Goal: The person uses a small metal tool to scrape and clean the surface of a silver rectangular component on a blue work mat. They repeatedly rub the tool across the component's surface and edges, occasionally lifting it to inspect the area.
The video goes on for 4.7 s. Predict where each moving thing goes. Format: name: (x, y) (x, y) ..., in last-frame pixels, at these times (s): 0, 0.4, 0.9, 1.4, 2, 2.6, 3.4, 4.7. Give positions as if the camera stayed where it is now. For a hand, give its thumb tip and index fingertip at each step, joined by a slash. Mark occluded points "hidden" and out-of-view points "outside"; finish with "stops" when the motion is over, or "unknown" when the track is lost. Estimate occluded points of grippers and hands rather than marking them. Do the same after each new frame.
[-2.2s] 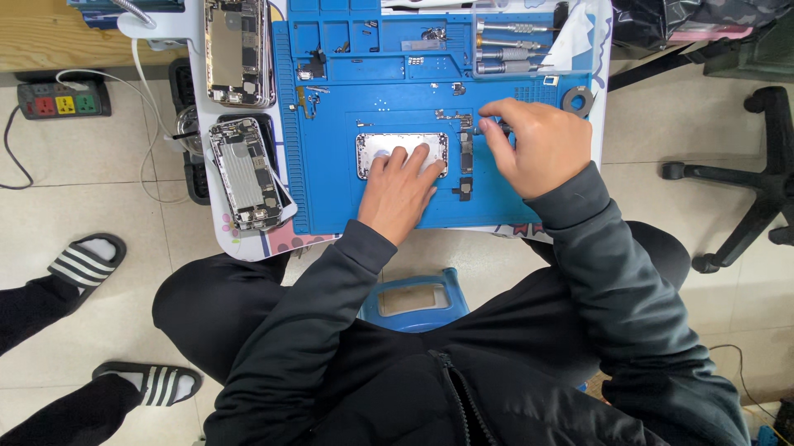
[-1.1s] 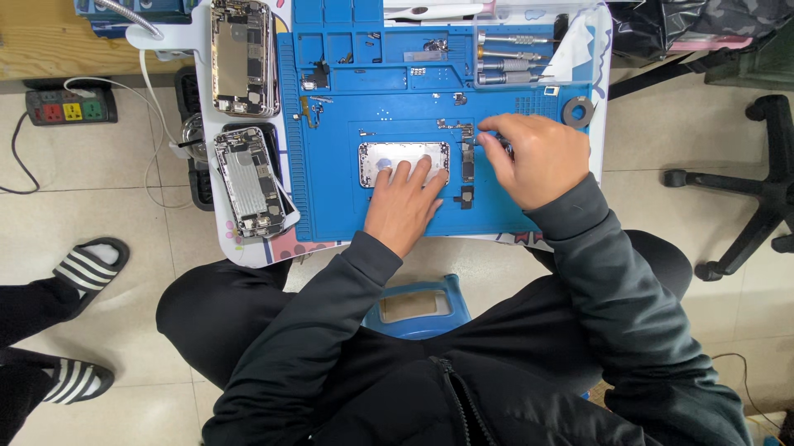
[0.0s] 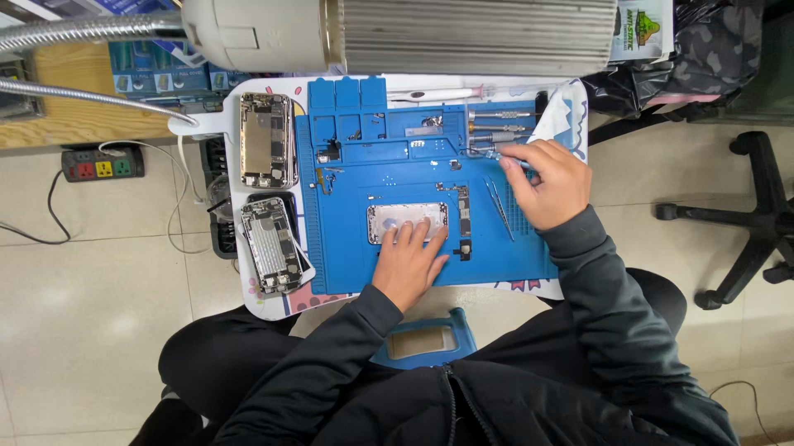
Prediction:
light blue precision screwdriver: (506, 159) (522, 171) (500, 198) (511, 191) (506, 196) (535, 211) (560, 229) hidden
right hand: (506, 156)/(501, 151) (512, 165)/(514, 156) (486, 189)/(487, 193) (498, 178)/(502, 182) (495, 185)/(497, 187) (521, 205)/(530, 209) (562, 213)/(562, 216) (500, 205)/(504, 204)

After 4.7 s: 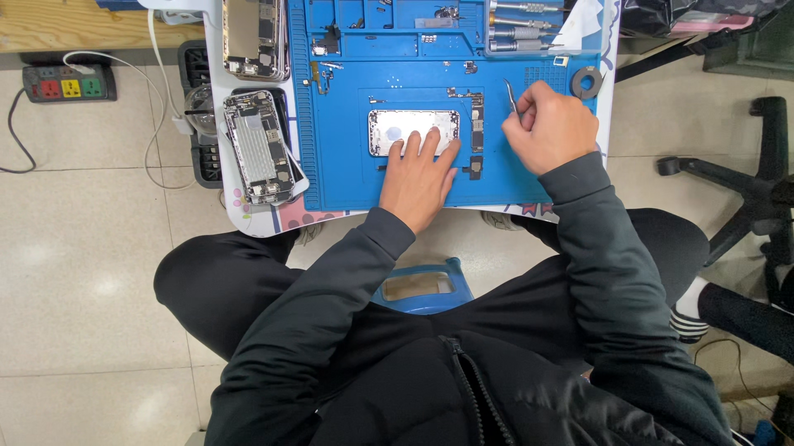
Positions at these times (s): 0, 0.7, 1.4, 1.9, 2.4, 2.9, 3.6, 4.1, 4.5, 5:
curved metal tweezers: (515, 107) (408, 53) (387, 45) (497, 112) (481, 136) (508, 127) (480, 130) (484, 137) stops
left hand: (454, 169)/(456, 145) (457, 170)/(445, 146) (459, 179)/(449, 143) (432, 118)/(436, 102) (444, 120)/(451, 116) (441, 120)/(442, 103) (450, 129)/(448, 107) (454, 133)/(455, 115) stops
right hand: (518, 116)/(522, 114) (413, 52)/(410, 40) (394, 41)/(396, 37) (495, 106)/(492, 101) (478, 137)/(475, 132) (501, 125)/(501, 120) (479, 138)/(474, 130) stops

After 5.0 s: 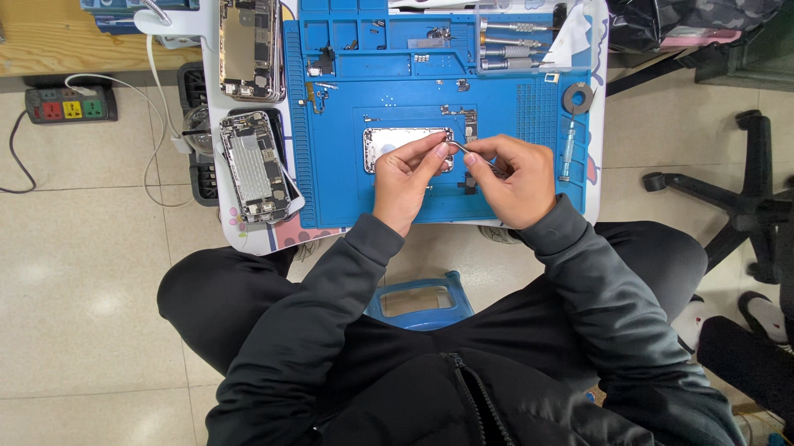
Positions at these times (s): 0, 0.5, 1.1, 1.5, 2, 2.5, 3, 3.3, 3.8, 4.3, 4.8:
left hand: (448, 149)/(446, 131) (442, 148)/(444, 137) (441, 148)/(441, 140) (448, 150)/(448, 140) (449, 154)/(446, 142) (440, 168)/(438, 158) (451, 176)/(441, 156) (454, 179)/(445, 155) stops

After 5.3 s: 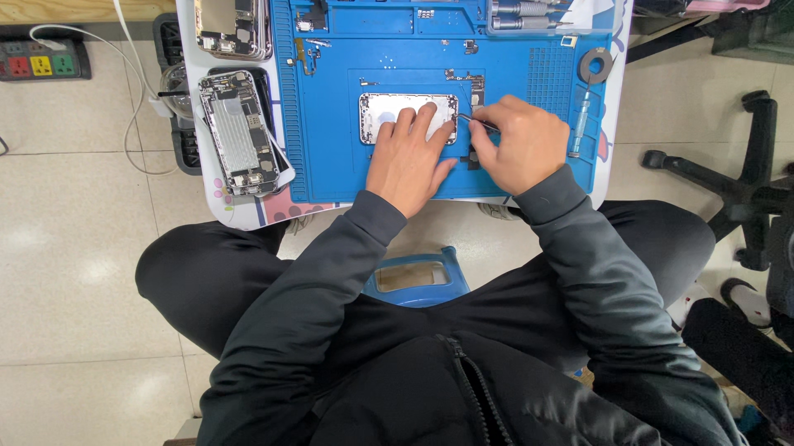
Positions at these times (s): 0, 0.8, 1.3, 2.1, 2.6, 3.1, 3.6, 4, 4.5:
left hand: (453, 159)/(449, 128) (451, 157)/(440, 121) (451, 159)/(439, 120) (450, 159)/(441, 121) (451, 124)/(447, 103) (451, 124)/(448, 106) (450, 128)/(450, 112) stops

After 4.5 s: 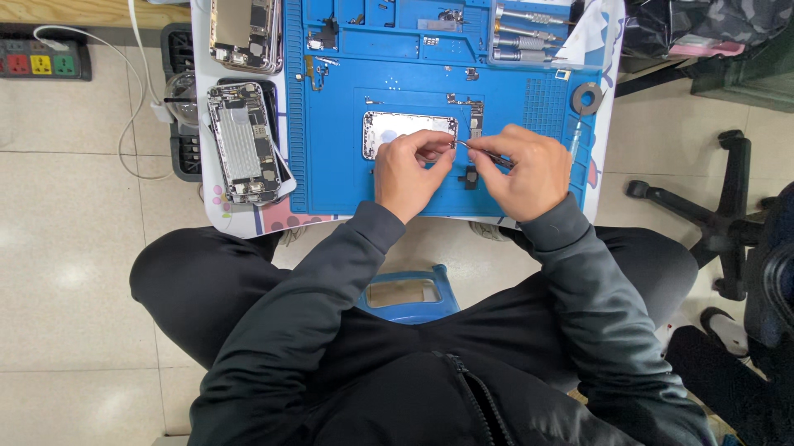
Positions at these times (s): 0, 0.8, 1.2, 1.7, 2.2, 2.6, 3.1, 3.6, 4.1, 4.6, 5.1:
curved metal tweezers: (490, 155) (483, 148) (480, 147) (487, 146) (483, 147) (477, 144) stops
left hand: (452, 152)/(452, 140) (454, 163)/(444, 151) (460, 173)/(449, 147) (459, 174)/(449, 146) (456, 172)/(450, 145) (453, 171)/(449, 148) (454, 170)/(448, 148) (454, 171)/(450, 147) (446, 173)/(449, 150) stops

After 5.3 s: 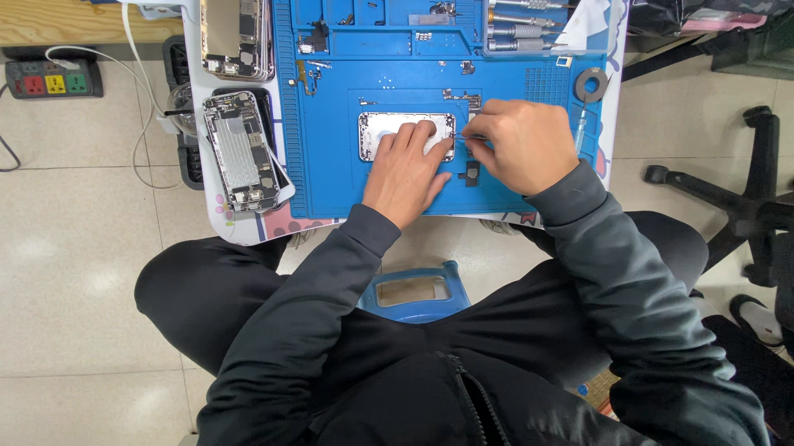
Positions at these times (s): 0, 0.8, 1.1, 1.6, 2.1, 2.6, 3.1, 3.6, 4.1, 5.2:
right hand: (473, 137)/(470, 132) (470, 133)/(467, 133) (473, 134)/(473, 130) (467, 142)/(465, 137) (469, 144)/(465, 138) (472, 144)/(468, 141) (470, 142)/(468, 137) (470, 136)/(469, 134) (469, 116)/(467, 129) (461, 123)/(464, 126)

